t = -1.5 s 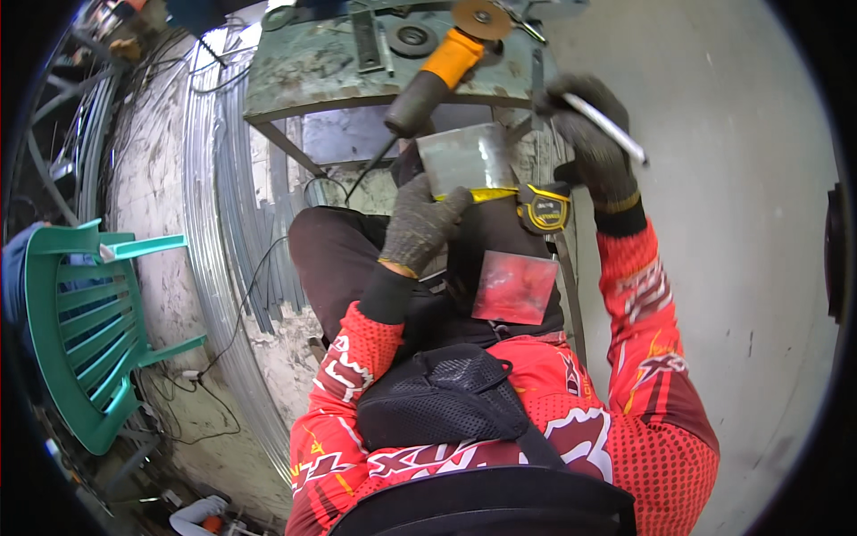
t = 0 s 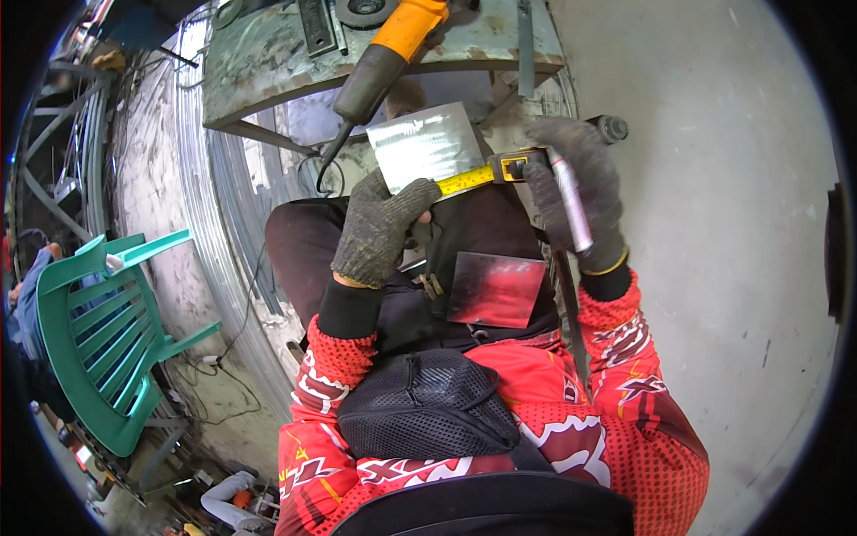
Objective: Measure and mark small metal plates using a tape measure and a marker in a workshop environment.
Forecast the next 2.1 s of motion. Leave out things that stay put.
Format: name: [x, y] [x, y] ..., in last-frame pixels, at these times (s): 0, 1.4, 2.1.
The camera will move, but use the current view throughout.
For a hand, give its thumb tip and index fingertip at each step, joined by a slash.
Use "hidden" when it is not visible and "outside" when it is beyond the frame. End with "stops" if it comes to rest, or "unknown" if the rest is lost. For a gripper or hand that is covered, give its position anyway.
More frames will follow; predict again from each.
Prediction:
white and red paint marker: [570, 201] [533, 240] [560, 235]
left hand: [425, 187]/[427, 187] [422, 205]/[428, 185] [421, 208]/[426, 195]
right hand: [525, 168]/[531, 138] [498, 241]/[493, 218] [509, 237]/[522, 213]

